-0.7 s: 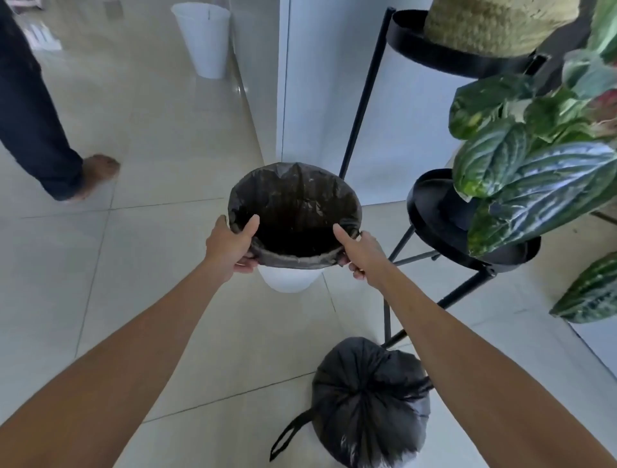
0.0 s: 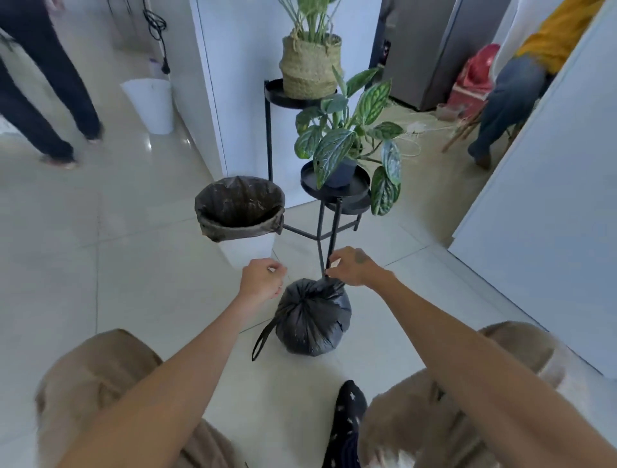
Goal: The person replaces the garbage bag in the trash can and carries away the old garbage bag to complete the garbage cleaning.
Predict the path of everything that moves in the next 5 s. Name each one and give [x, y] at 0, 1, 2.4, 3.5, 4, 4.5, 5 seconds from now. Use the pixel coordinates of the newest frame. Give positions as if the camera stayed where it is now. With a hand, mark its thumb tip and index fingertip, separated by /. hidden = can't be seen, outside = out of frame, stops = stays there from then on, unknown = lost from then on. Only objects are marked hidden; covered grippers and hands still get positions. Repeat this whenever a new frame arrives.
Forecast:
tied full black garbage bag: [312, 317] [321, 306] hidden hidden hidden hidden hidden
left hand: [283, 267]/[283, 272] [289, 300]/[286, 304] unknown
right hand: [327, 268]/[335, 263] [364, 279]/[361, 277] unknown

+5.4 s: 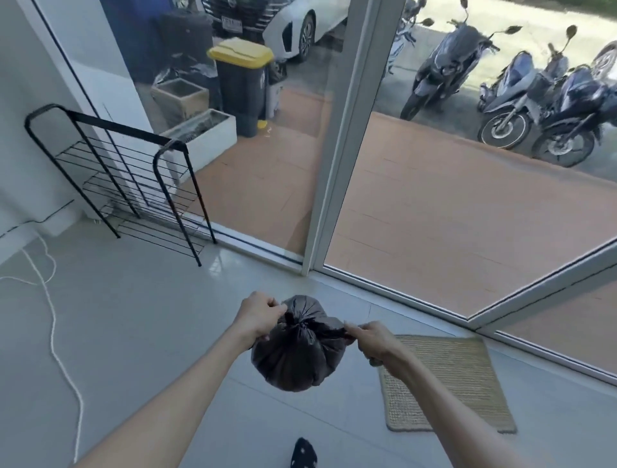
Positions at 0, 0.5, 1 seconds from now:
tied full black garbage bag: [299, 344] [298, 282] [295, 283]
left hand: [281, 307]/[279, 319] [280, 271]/[280, 276] [284, 277]/[286, 280]
right hand: [344, 320]/[349, 347] [327, 278]/[325, 286] [316, 281]/[314, 283]

